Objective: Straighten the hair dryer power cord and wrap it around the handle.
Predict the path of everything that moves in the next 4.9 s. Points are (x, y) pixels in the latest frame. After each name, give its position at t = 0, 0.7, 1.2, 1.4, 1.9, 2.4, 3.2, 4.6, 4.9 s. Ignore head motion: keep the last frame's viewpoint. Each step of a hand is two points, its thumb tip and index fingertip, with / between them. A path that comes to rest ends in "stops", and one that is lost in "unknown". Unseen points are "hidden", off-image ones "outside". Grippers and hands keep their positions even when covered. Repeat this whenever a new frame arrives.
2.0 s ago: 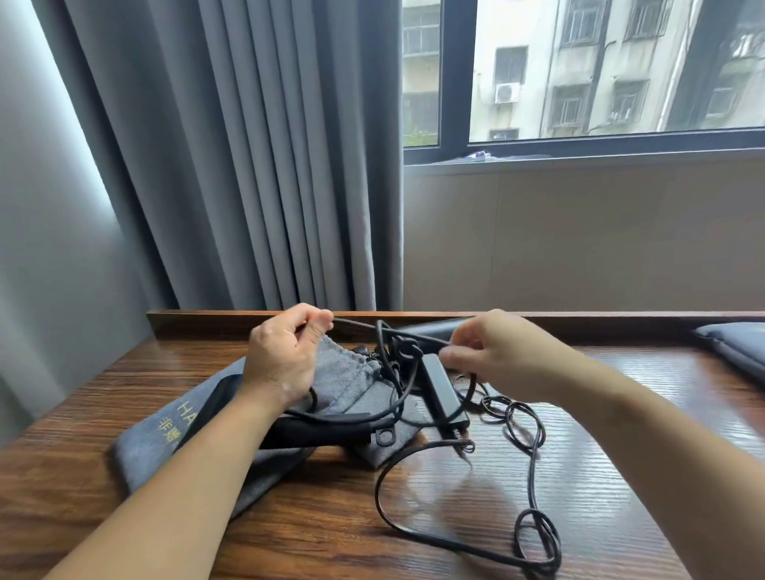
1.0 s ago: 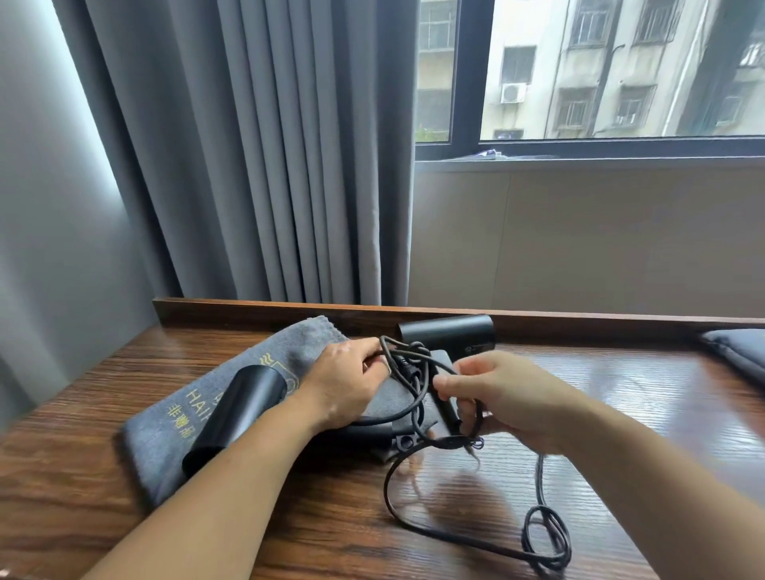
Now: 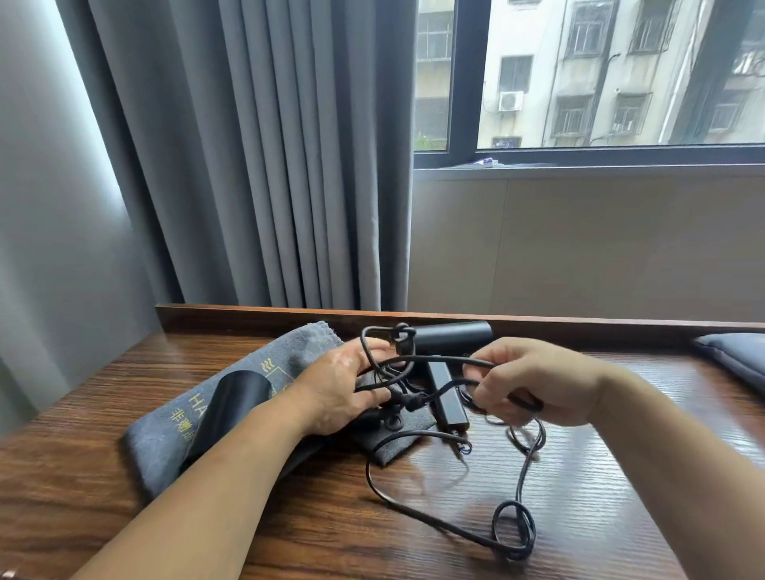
black power cord with plug: (412, 365) (414, 353) (409, 340) (405, 325) (405, 339) (364, 362) (352, 403) (409, 372) (417, 358)
left hand: (390, 393)/(398, 357) (398, 404)/(379, 384) (383, 381)/(387, 370) (361, 367)/(395, 350) (393, 371)/(399, 352) (285, 339)/(291, 338) (227, 382)/(205, 389) (404, 332)/(410, 348) (397, 326)/(401, 343)
right hand: (478, 410)/(500, 397) (429, 380)/(449, 349) (454, 375)/(454, 347) (459, 337)/(457, 314) (392, 372)/(406, 331) (421, 376)/(414, 357) (449, 333)/(433, 343) (431, 353)/(431, 357) (434, 359)/(452, 367)

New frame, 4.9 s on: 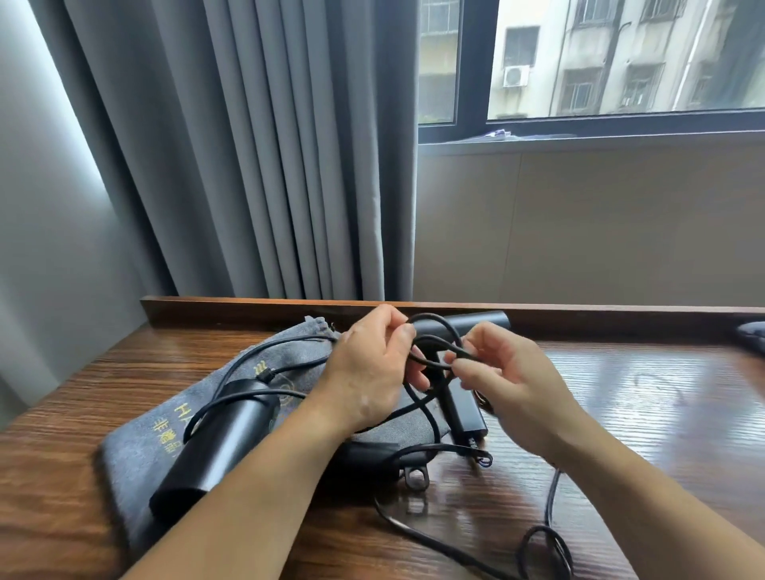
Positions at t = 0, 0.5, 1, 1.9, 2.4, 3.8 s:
black power cord with plug: (428, 359) (456, 349) (447, 344) (404, 366) (399, 362) (372, 361)
left hand: (404, 321)/(409, 340) (430, 329)/(428, 344) (413, 328)/(417, 327) (394, 313)/(355, 338) (377, 316)/(374, 321) (293, 385)/(270, 384)
right hand: (449, 361)/(470, 370) (502, 321)/(493, 347) (484, 344)/(472, 334) (458, 377)/(450, 377) (459, 388)/(455, 389) (425, 344)/(411, 355)

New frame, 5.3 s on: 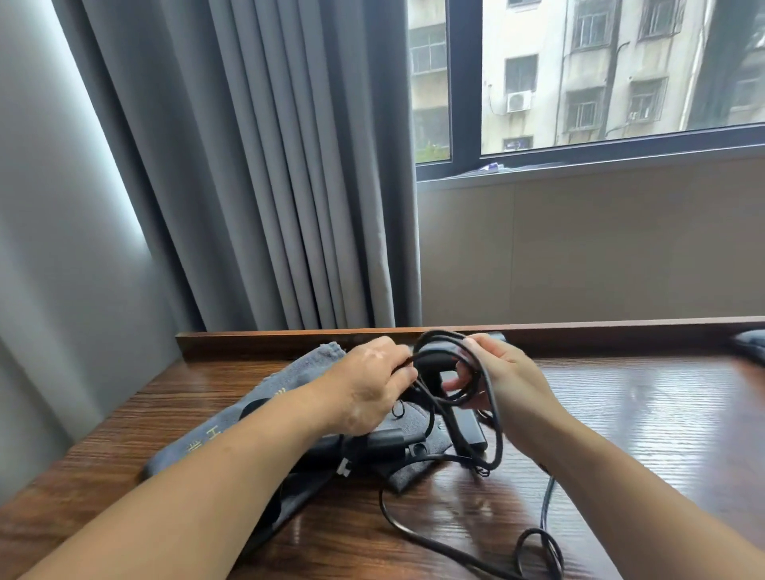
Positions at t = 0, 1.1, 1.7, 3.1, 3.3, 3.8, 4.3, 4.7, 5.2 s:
black folding hair dryer: (323, 450) (323, 450) (323, 450) (265, 469) (270, 469) (250, 433) (309, 380) (374, 390) (403, 369)
black power cord with plug: (445, 377) (415, 387) (455, 338) (646, 416) (646, 426) (646, 426) (646, 426) (646, 426) (652, 387)
left hand: (416, 364)/(410, 383) (404, 345)/(426, 362) (422, 415)/(415, 380) (299, 434)/(250, 401) (305, 440)/(251, 417) (283, 425)/(275, 412) (332, 380)/(328, 339) (380, 404)/(386, 341) (397, 389)/(408, 349)
right hand: (455, 342)/(444, 356) (442, 358)/(437, 341) (513, 296)/(488, 286) (693, 414)/(739, 431) (555, 435)/(613, 458) (356, 444)/(361, 398) (425, 409)/(420, 364) (465, 428)/(474, 368) (513, 307)/(504, 281)

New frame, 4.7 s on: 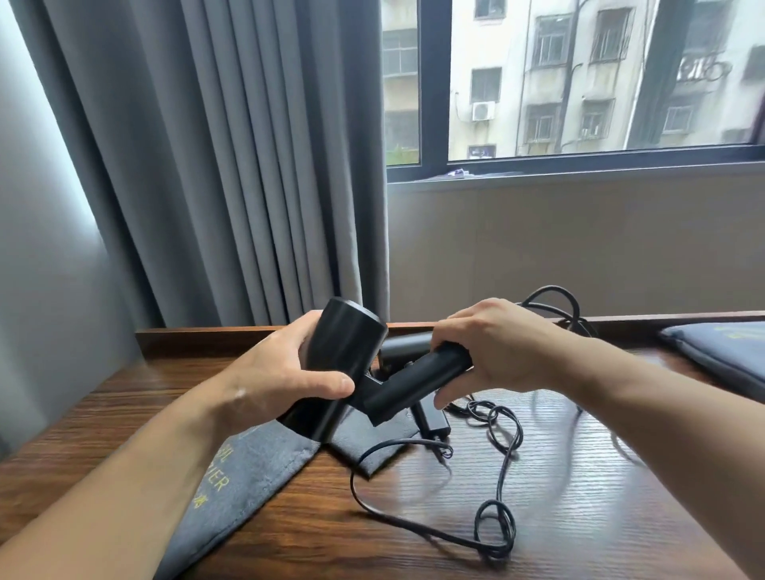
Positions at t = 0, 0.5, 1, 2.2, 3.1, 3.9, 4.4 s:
black folding hair dryer: (353, 371) (377, 355) (341, 303) (342, 291) (320, 288) (401, 353) (324, 294)
black power cord with plug: (556, 311) (589, 370) (530, 352) (456, 285) (405, 373) (561, 359) (408, 373)
left hand: (354, 389)/(359, 332) (370, 376)/(379, 340) (342, 315)/(343, 302) (351, 292)/(345, 285) (343, 297)/(311, 276) (381, 382)/(399, 327) (340, 299)/(317, 286)
right hand: (432, 409)/(440, 357) (475, 302)/(468, 278) (502, 266)/(493, 290) (442, 304)/(454, 323) (415, 388)/(441, 383) (457, 267)/(464, 273) (405, 377)/(412, 374)

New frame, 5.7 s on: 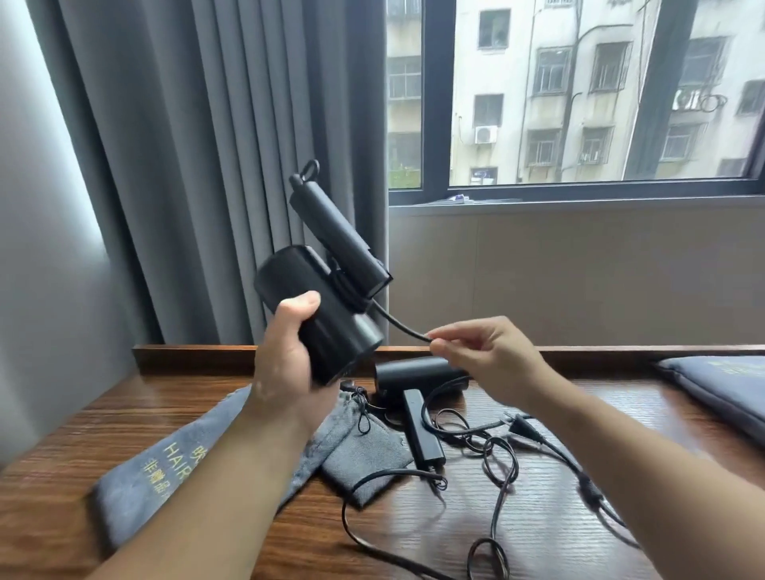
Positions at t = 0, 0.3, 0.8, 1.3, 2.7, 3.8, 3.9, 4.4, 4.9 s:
black folding hair dryer: (329, 299) (327, 299) (406, 373) (382, 328) (401, 400) (369, 309) (371, 323) (386, 393) (338, 261)
black power cord with plug: (436, 347) (413, 379) (534, 344) (519, 409) (509, 317) (454, 343) (463, 322) (459, 304) (409, 322)
left hand: (322, 293)/(339, 283) (349, 304)/(305, 288) (396, 416)/(397, 337) (384, 341)/(401, 306) (368, 430)/(413, 356) (373, 351)/(349, 278) (368, 367)/(359, 287) (345, 426)/(400, 350) (354, 256)/(325, 242)
right hand: (432, 345)/(425, 339) (416, 390)/(428, 399) (465, 326)/(487, 313) (449, 337)/(449, 346) (490, 334)/(504, 325) (442, 336)/(452, 336) (450, 315)/(459, 316) (466, 287)/(479, 288) (418, 339)/(416, 344)

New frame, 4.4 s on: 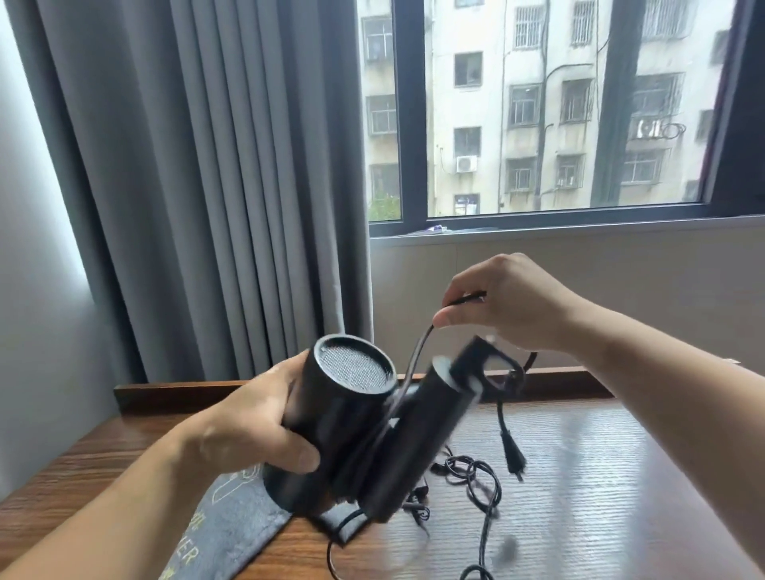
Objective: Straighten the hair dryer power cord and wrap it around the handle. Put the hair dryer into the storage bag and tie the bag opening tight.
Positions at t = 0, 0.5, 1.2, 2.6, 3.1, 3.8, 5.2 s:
black folding hair dryer: (359, 425) (314, 299) (388, 425) (366, 389) (389, 416) (384, 441) outside
black power cord with plug: (428, 335) (384, 353) (460, 399) (413, 428) (415, 393) (401, 402) (291, 524)
gray drawstring storage bag with gold lettering: (227, 520) (227, 520) (227, 520) (227, 520) (227, 520) (227, 520) (99, 522)
left hand: (319, 459)/(372, 381) (328, 294)/(301, 281) (364, 472)/(398, 381) (386, 410)/(361, 372) (411, 441)/(383, 388) (387, 420)/(380, 416) (142, 528)/(165, 525)
right hand: (434, 318)/(446, 319) (392, 369)/(391, 374) (472, 383)/(469, 383) (422, 471)/(393, 450) (408, 392)/(427, 411) (396, 397)/(393, 400) (248, 508)/(249, 510)

